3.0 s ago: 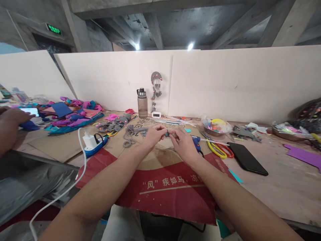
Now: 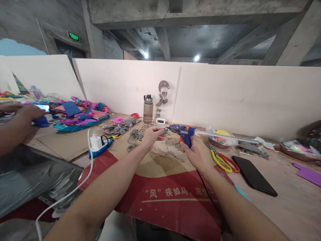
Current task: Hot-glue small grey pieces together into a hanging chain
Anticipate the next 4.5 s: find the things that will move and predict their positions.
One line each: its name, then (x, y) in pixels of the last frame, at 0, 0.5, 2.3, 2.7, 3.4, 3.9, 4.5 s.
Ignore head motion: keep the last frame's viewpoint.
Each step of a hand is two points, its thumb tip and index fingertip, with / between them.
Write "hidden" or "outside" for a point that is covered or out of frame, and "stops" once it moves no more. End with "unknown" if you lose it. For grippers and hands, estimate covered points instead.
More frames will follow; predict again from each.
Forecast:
blue hot glue gun: (185, 133) (183, 134) (196, 142) (197, 144) (202, 151) stops
small grey and teal piece: (165, 131) (166, 131) (167, 132) (169, 134) (175, 139) stops
left hand: (166, 129)/(164, 131) (167, 129)/(165, 131) (167, 131)/(165, 130) (170, 133)/(168, 133) (177, 138)/(175, 139) (178, 139)/(176, 139) (176, 138)/(176, 140)
right hand: (183, 141)/(182, 135) (182, 142)/(181, 134) (194, 145)/(197, 146) (186, 142)/(189, 141) (180, 140)/(179, 142) (180, 140)/(178, 144) (177, 141)/(178, 148)

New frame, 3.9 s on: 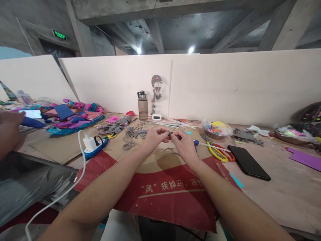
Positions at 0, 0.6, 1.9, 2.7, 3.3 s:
small grey and teal piece: (170, 134) (170, 135) (169, 135) (172, 136) (161, 132)
left hand: (172, 133)/(170, 133) (169, 133)/(170, 134) (169, 132)/(168, 134) (173, 136)/(172, 135) (162, 131)/(159, 133)
right hand: (173, 135)/(172, 139) (171, 135)/(172, 142) (172, 135)/(172, 140) (175, 137)/(175, 137) (168, 141)/(168, 140)

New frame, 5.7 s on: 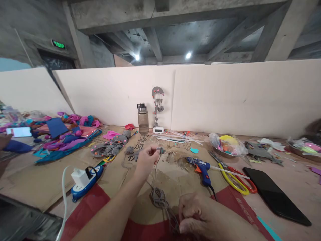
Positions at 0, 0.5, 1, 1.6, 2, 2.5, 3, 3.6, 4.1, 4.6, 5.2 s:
blue hot glue gun: (202, 167) (202, 167) (202, 167) (202, 167) (202, 167) (202, 167) (202, 167) (202, 167) (199, 166) (197, 152) (174, 150)
small grey and teal piece: (161, 151) (164, 153) (164, 153) (171, 157) (170, 156) (170, 156) (162, 149) (158, 145) (156, 144) stops
left hand: (161, 150)/(160, 151) (164, 152)/(163, 154) (164, 153)/(162, 153) (173, 161)/(172, 158) (170, 155)/(168, 156) (168, 154)/(168, 154) (162, 149)/(160, 148) (157, 147)/(156, 145) (155, 145)/(154, 144) stops
right hand: (179, 231)/outside (182, 185)/(175, 187) (174, 162)/(172, 162) (172, 157)/(173, 157) (169, 161)/(171, 157) (168, 163)/(168, 164) (166, 167)/(165, 167) (181, 154)/(178, 155) (200, 175)/(201, 176) (194, 164)/(193, 160) (171, 157)/(172, 154)

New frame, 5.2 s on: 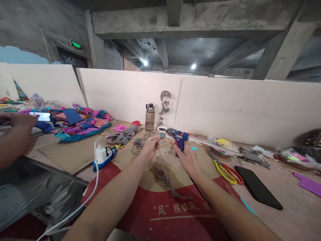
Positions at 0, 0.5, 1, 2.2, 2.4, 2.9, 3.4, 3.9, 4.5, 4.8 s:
blue hot glue gun: (179, 137) (179, 143) (179, 143) (180, 143) (180, 143) (181, 143) (189, 143) (183, 155) (179, 155) (179, 155)
small grey and teal piece: (162, 135) (164, 136) (165, 137) (165, 137) (165, 137) (165, 136) (163, 136) (169, 138) (176, 144) (177, 145)
left hand: (162, 136)/(161, 137) (164, 136)/(162, 137) (165, 137)/(163, 138) (165, 137)/(163, 138) (165, 137)/(163, 138) (164, 136)/(163, 138) (162, 136)/(161, 137) (167, 138)/(167, 138) (176, 143)/(175, 144) (177, 144)/(175, 145)
right hand: (176, 143)/(176, 142) (177, 149)/(176, 145) (177, 150)/(176, 142) (177, 150)/(177, 143) (177, 150)/(176, 143) (178, 150)/(178, 144) (184, 148)/(185, 149) (185, 149)/(188, 152) (180, 146)/(179, 147) (180, 146)/(178, 149)

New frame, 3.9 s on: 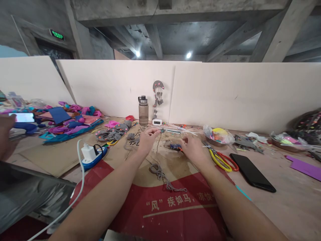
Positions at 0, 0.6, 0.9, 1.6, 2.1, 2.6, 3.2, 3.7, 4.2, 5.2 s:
small grey and teal piece: (162, 131) (170, 136) (170, 137) (170, 139) (169, 139) (171, 140) (169, 141) (171, 141) (171, 143) (156, 131)
left hand: (160, 131)/(161, 131) (169, 136)/(169, 137) (170, 136)/(169, 138) (170, 138)/(168, 139) (170, 139)/(169, 141) (172, 139)/(172, 139) (169, 141)/(168, 142) (171, 142)/(170, 143) (170, 145)/(171, 145) (157, 131)/(156, 131)
right hand: (179, 141)/(183, 144) (174, 138)/(173, 140) (174, 138)/(172, 142) (173, 139)/(174, 143) (173, 139)/(173, 137) (175, 140)/(174, 142) (172, 140)/(172, 144) (173, 140)/(172, 142) (173, 144)/(172, 145) (167, 147)/(163, 148)

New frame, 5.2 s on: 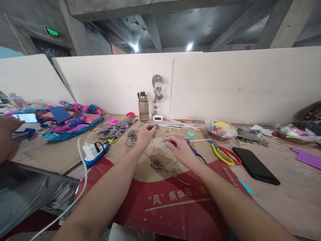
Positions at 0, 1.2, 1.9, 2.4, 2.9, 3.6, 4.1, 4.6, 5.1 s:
blue hot glue gun: (190, 145) (183, 124) (178, 127) (177, 128) (177, 129) (177, 128) (176, 129) (185, 129) hidden
small grey and teal piece: (156, 127) (153, 125) (156, 124) (159, 127) (160, 127) (159, 127) (160, 127) (156, 125) (165, 129)
left hand: (157, 127)/(156, 127) (155, 124)/(153, 126) (157, 125)/(155, 127) (160, 126)/(158, 129) (160, 127)/(158, 129) (160, 127)/(158, 129) (160, 127)/(158, 129) (158, 125)/(155, 127) (163, 131)/(164, 130)
right hand: (167, 143)/(163, 143) (179, 134)/(178, 130) (176, 136)/(177, 131) (177, 136)/(178, 128) (177, 137)/(178, 130) (177, 137)/(178, 131) (177, 137)/(178, 131) (180, 138)/(182, 135) (175, 134)/(177, 134)

